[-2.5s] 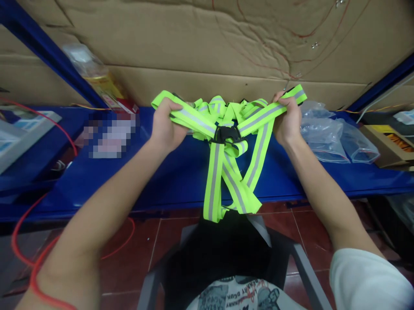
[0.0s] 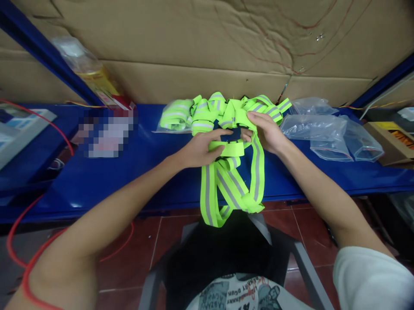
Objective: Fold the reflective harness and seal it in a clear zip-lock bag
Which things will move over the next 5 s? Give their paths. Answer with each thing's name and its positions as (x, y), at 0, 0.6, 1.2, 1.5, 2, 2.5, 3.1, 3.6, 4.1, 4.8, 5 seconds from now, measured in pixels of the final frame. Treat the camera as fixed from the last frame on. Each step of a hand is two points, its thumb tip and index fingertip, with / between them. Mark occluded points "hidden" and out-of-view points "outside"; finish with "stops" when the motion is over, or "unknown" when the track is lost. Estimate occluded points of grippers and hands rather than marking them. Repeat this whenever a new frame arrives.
left hand: (226, 148)/(232, 136) (219, 151)/(222, 146) (224, 138)/(219, 146) (220, 137)/(212, 145) (225, 144)/(220, 140) (222, 144)/(222, 139) (221, 148)/(220, 143) (222, 147)/(216, 141) (222, 138)/(214, 128) (222, 133)/(210, 126) (221, 135)/(210, 125)
right hand: (247, 110)/(248, 125) (227, 146)/(240, 150) (228, 149)/(238, 149) (234, 159)/(233, 145) (236, 153)/(241, 146) unknown

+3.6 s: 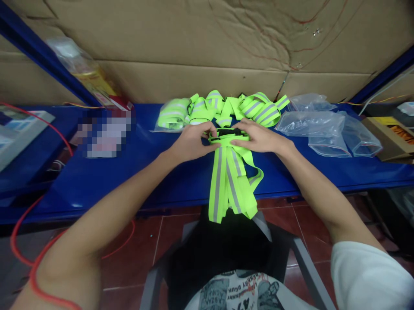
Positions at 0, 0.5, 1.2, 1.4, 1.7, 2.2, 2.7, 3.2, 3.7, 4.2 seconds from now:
neon yellow reflective harness: (232, 170) (229, 163) (229, 162) (226, 164) (229, 164) (232, 170) (230, 170) (229, 168) (228, 165) (223, 158)
left hand: (220, 145)/(214, 140) (220, 136)/(211, 126) (218, 131)/(207, 124) (219, 134)/(207, 123) (220, 143)/(213, 130) (223, 148)/(217, 148) (218, 148)/(219, 142) (214, 141)/(219, 140) (217, 153)/(219, 146) (219, 145)/(216, 131)
right hand: (231, 144)/(230, 132) (230, 136)/(238, 127) (238, 141)/(226, 129) (233, 139)/(231, 130) (236, 141)/(233, 131) (236, 145)/(238, 137) (235, 149)/(236, 135) (233, 137)/(233, 132) (235, 152)/(237, 138) (230, 146)/(240, 130)

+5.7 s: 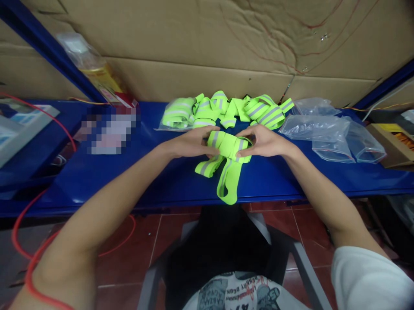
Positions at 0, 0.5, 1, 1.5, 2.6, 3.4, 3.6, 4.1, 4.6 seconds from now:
neon yellow reflective harness: (227, 155) (228, 147) (230, 149) (234, 149) (230, 126) (236, 127) (239, 125) (236, 131) (237, 133)
left hand: (218, 152)/(225, 136) (220, 146)/(213, 133) (217, 151)/(209, 142) (223, 158)/(216, 145) (219, 138)/(216, 121) (218, 128)/(226, 120) (217, 134)/(227, 115) (232, 143)/(228, 121) (237, 145)/(234, 121)
right hand: (235, 158)/(237, 149) (239, 152)/(232, 134) (239, 153)/(231, 138) (241, 155)/(234, 143) (237, 141)/(236, 120) (239, 128)/(241, 111) (240, 125)/(247, 106) (229, 142)/(230, 119) (229, 148)/(239, 98)

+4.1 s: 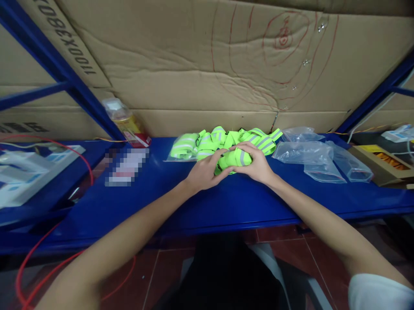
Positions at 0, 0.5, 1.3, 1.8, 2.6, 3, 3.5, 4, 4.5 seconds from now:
neon yellow reflective harness: (234, 159) (235, 161) (236, 167) (234, 164) (228, 163) (235, 167) (225, 159) (223, 159) (224, 156)
clear zip-lock bag: (302, 152) (302, 152) (306, 152) (307, 116) (258, 126) (230, 133) (234, 131) (245, 138) (241, 143)
left hand: (231, 169)/(227, 151) (235, 171)/(232, 150) (239, 173)/(234, 159) (236, 168)/(229, 154) (230, 164)/(223, 153) (234, 171)/(229, 160) (228, 157)/(218, 150) (228, 160)/(222, 150) (225, 157)/(223, 148)
right hand: (228, 169)/(228, 149) (228, 174)/(234, 134) (276, 154)/(281, 148) (282, 126)/(280, 112) (250, 141)/(251, 137) (235, 158)/(236, 159) (241, 151)/(235, 146) (234, 160)/(226, 154) (230, 160)/(225, 157)

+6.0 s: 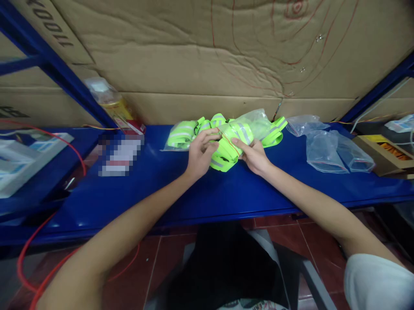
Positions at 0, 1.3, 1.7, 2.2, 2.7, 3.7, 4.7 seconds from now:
clear zip-lock bag: (246, 129) (248, 130) (244, 130) (240, 130) (236, 129) (236, 132) (227, 142)
left hand: (220, 141)/(220, 134) (223, 142)/(218, 144) (219, 138)/(216, 144) (218, 135)/(210, 142) (215, 135)/(209, 141) (238, 170)/(237, 141) (221, 148)/(225, 139)
right hand: (231, 139)/(232, 137) (235, 138)/(239, 129) (231, 140)/(231, 136) (227, 145)/(224, 142) (224, 149)/(220, 142) (233, 143)/(237, 129) (229, 153)/(229, 132)

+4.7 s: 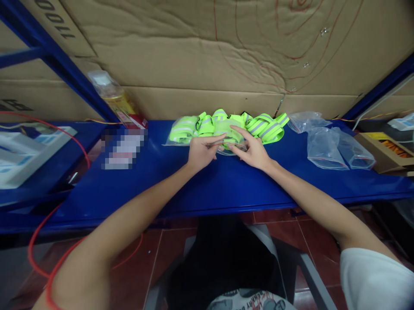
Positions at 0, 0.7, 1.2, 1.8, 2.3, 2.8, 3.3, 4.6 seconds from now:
neon yellow reflective harness: (228, 136) (234, 127) (236, 151) (229, 160) (228, 159) (228, 158) (228, 156) (233, 156)
clear zip-lock bag: (228, 137) (234, 127) (236, 146) (229, 156) (228, 157) (228, 156) (228, 154) (233, 153)
left hand: (222, 143)/(226, 134) (232, 143)/(217, 114) (240, 150)/(231, 150) (225, 136)/(222, 144) (222, 133)/(221, 137) (220, 129)/(220, 135) (214, 125)/(213, 132) (218, 127)/(215, 132)
right hand: (230, 148)/(230, 128) (247, 131)/(246, 116) (245, 121)/(243, 128) (237, 129)/(236, 135) (238, 130)/(240, 134) (238, 131)/(240, 132) (241, 130)/(243, 131) (243, 127)/(244, 129)

